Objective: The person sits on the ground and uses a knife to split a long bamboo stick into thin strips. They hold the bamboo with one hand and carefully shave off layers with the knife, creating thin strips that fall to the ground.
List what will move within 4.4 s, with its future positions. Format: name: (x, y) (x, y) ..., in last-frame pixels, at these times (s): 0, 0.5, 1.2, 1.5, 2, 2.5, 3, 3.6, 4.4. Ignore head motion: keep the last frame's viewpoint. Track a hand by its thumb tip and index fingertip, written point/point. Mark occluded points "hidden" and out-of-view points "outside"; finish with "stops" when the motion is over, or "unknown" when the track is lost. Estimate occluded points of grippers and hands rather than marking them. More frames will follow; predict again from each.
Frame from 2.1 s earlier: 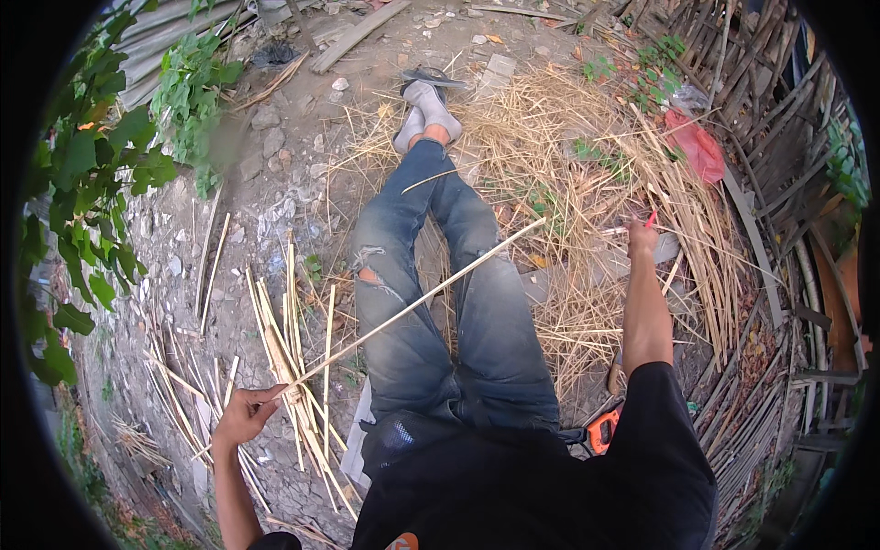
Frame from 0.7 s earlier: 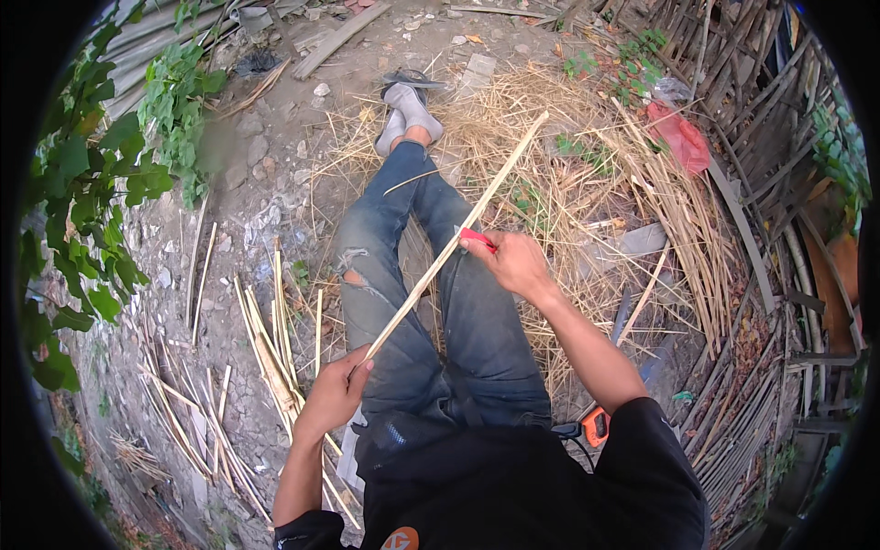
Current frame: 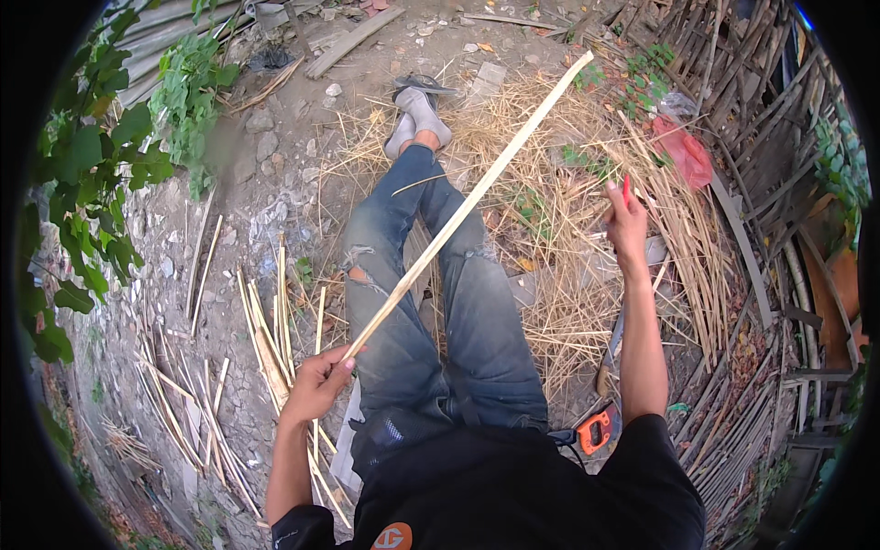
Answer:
long bamboo strip: (447, 231) (484, 231) (441, 246) (430, 295) (425, 310) (414, 289) (459, 221) (437, 271) (429, 295)
red utility knife: (627, 192) (528, 199) (441, 293) (501, 230) (547, 194) (660, 189) (471, 277) (484, 239) (581, 189)
left hand: (352, 365)/(362, 353) (401, 343)/(410, 330) (406, 319)/(405, 304) (402, 351)/(397, 334) (369, 387)/(364, 371) (332, 390)/(334, 381) (405, 318)/(403, 306) (401, 349)/(398, 333) (343, 374)/(352, 369)
right hand: (610, 183)/(604, 198) (494, 200)/(498, 203) (430, 299)/(454, 300) (476, 248)/(492, 255) (534, 193)/(547, 204) (653, 184)/(657, 201) (460, 281)/(485, 288) (480, 239)/(500, 256) (568, 187)/(584, 197)

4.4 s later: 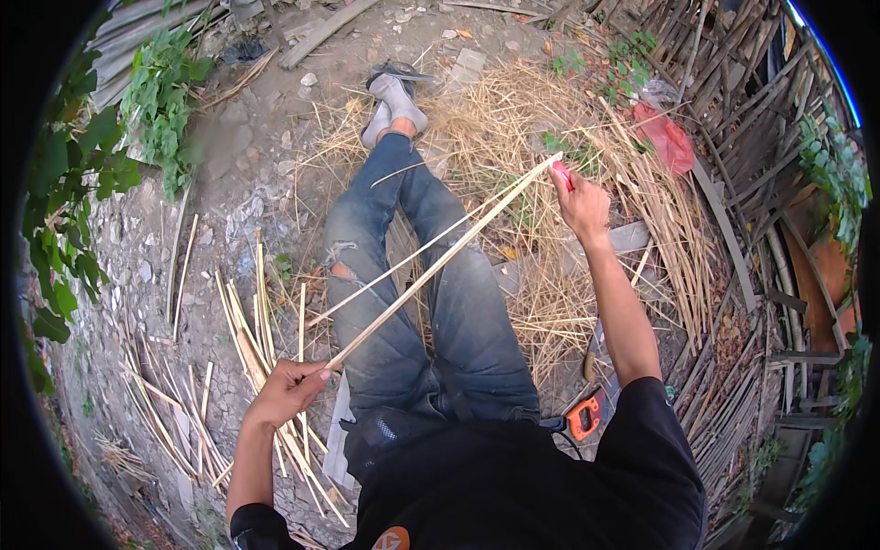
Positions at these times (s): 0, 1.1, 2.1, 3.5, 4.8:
long bamboo strip: (413, 289) (377, 328) (375, 328) (381, 329) (385, 331)
red utility knife: (564, 176) (522, 230) (580, 216) (493, 268) (499, 267)
left hand: (329, 375)/(338, 369) (309, 383)/(309, 372) (298, 389)/(298, 378) (312, 392)/(313, 379) (315, 392)/(316, 379)
right hand: (551, 174)/(567, 184) (520, 235)/(518, 222) (561, 203)/(560, 214) (496, 260)/(506, 273) (511, 254)/(515, 272)

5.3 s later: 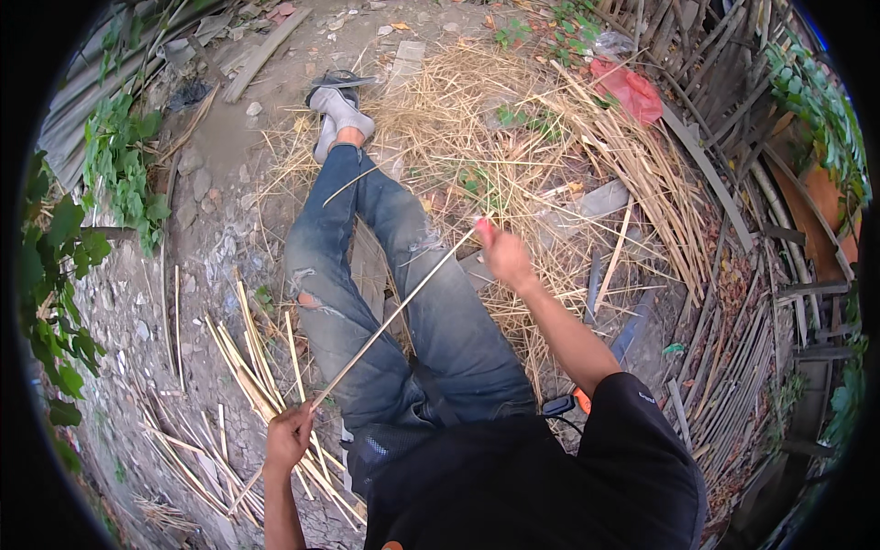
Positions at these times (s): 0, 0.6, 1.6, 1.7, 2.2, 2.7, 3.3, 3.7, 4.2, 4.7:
long bamboo strip: (360, 352) (375, 338) (366, 290) (366, 296) (331, 380) (350, 335) (355, 348) (366, 338) (363, 348) (368, 294)
red utility knife: (485, 232) (517, 220) (401, 264) (404, 270) (611, 140) (448, 234) (468, 202) (487, 180) (526, 178) (533, 237)
left hand: (310, 414)/(310, 403) (329, 396)/(323, 376) (371, 295)/(370, 269) (372, 297)/(370, 272) (340, 381)/(339, 362) (360, 334)/(358, 312) (369, 342)/(366, 316) (375, 344)/(375, 320) (371, 351)/(369, 325) (378, 362)/(373, 342)
right hand: (516, 215)/(521, 235) (493, 209)/(488, 225) (399, 267)/(426, 260) (401, 273)/(428, 266) (593, 127)/(591, 155) (441, 238)/(466, 233) (449, 195)/(453, 181) (461, 184)/(462, 187) (493, 177)/(490, 185) (510, 206)/(498, 218)

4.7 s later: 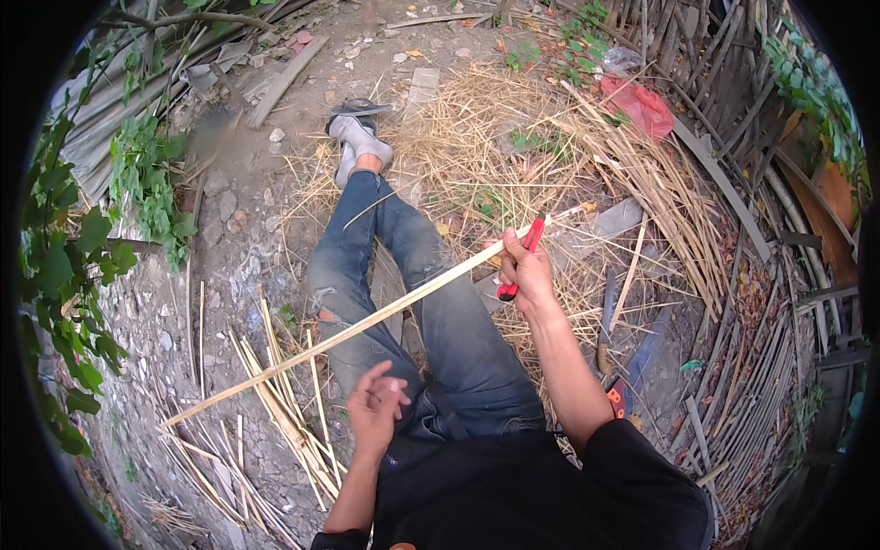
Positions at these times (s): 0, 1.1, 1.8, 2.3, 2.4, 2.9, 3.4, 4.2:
long bamboo strip: (378, 316) (330, 227) (345, 224) (408, 170) (399, 176) (402, 167) (426, 164) (404, 170)
red utility knife: (523, 256) (560, 324) stops
dark machete with wooden handle: (606, 313) (606, 309) (597, 321) (616, 309) (645, 309) (675, 314) (557, 282) (514, 314)
left hand: (387, 378)/(382, 360) (404, 248)/(403, 238) (442, 227)/(443, 218) (453, 238)/(454, 230) (450, 237)/(451, 229) (449, 228)/(450, 220) (456, 227)/(457, 218) (449, 229)/(448, 222)
right hand: (508, 229)/(498, 241) (588, 342)/(605, 329) (593, 340)/(597, 332) (618, 327)/(652, 312) (641, 322)/(679, 312) (697, 322)/(724, 268) (553, 318)/(557, 306) (525, 341)/(524, 323)

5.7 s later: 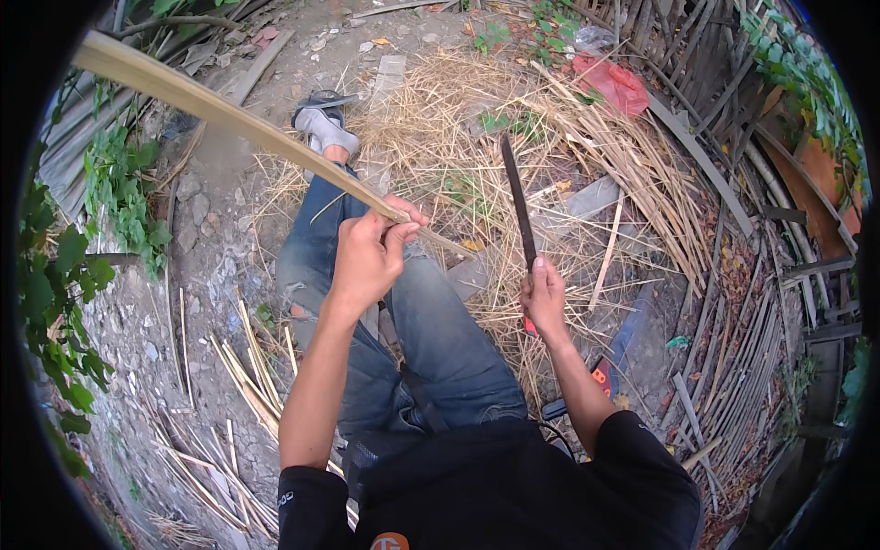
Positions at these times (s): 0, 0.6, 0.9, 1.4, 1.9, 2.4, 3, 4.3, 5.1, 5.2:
long bamboo strip: (337, 176) (317, 191) (363, 165) (376, 168) (360, 176) (366, 169) (361, 174) (353, 179) (281, 221) (269, 244)
dark machete with wooden handle: (523, 217) (523, 244) (486, 293) (586, 184) (544, 228) (497, 257) (508, 218) (491, 305) (574, 257) (609, 256)
left hand: (407, 222)/(415, 219) (391, 226)/(393, 223) (416, 216)/(413, 207) (434, 221)/(430, 211) (420, 225)/(417, 214) (422, 220)/(419, 210) (419, 223)/(415, 213) (413, 227)/(408, 216) (354, 240)/(355, 223) (331, 249)/(332, 230)
right hand: (537, 263)/(523, 261) (531, 281)/(520, 288) (508, 309)/(505, 307) (577, 261)/(557, 235) (552, 269)/(530, 274) (516, 281)/(503, 301) (528, 266)/(510, 283) (501, 328)/(499, 347) (574, 294)/(564, 305) (600, 292)/(598, 298)

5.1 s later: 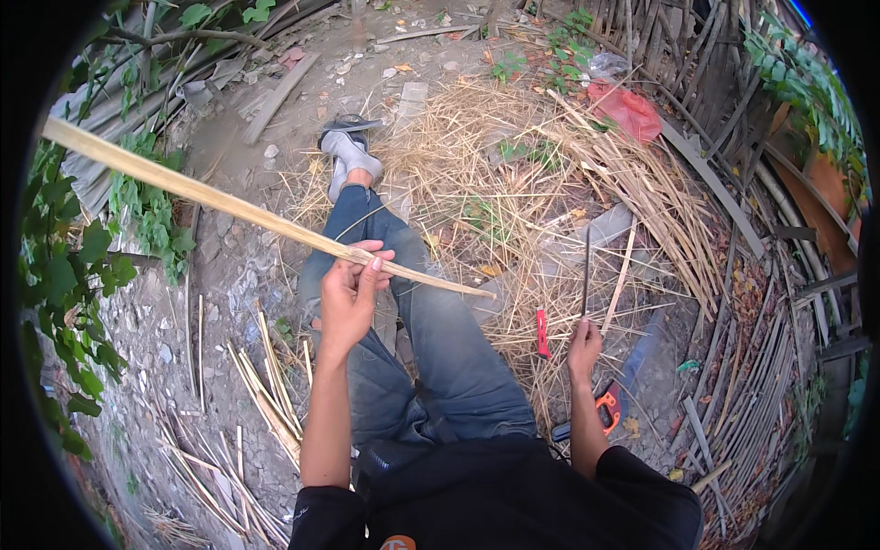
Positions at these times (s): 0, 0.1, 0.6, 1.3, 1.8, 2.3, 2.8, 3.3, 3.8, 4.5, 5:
long bamboo strip: (309, 238) (297, 258) (395, 297) (471, 289) (433, 282) (423, 288) (436, 322) (440, 333) (443, 330) (443, 329) (449, 324)
red utility knife: (542, 333) (542, 333) (542, 333) (542, 333) (568, 319) (581, 311) (502, 312) (519, 300) (509, 298) (480, 315) (480, 317)
dark machete with wooden handle: (586, 282) (620, 281) (637, 308) stops
left hand: (377, 259)/(379, 243) (355, 266)/(357, 249) (389, 301)/(394, 286) (408, 358)/(401, 335) (389, 363)/(391, 352) (391, 354)/(400, 348) (404, 357)/(403, 362) (364, 396)/(363, 382) (362, 393)/(361, 384) (381, 382)/(380, 376) (387, 379)/(387, 372)
right hand: (586, 318)/(576, 328) (611, 316)/(609, 322) (517, 287)/(509, 273) (482, 271)/(482, 265) (534, 323)/(544, 313) (567, 314)/(578, 308) (500, 286)/(497, 290) (519, 274)/(511, 283) (507, 292)/(508, 306) (482, 310)/(480, 319) (478, 315)/(474, 324)

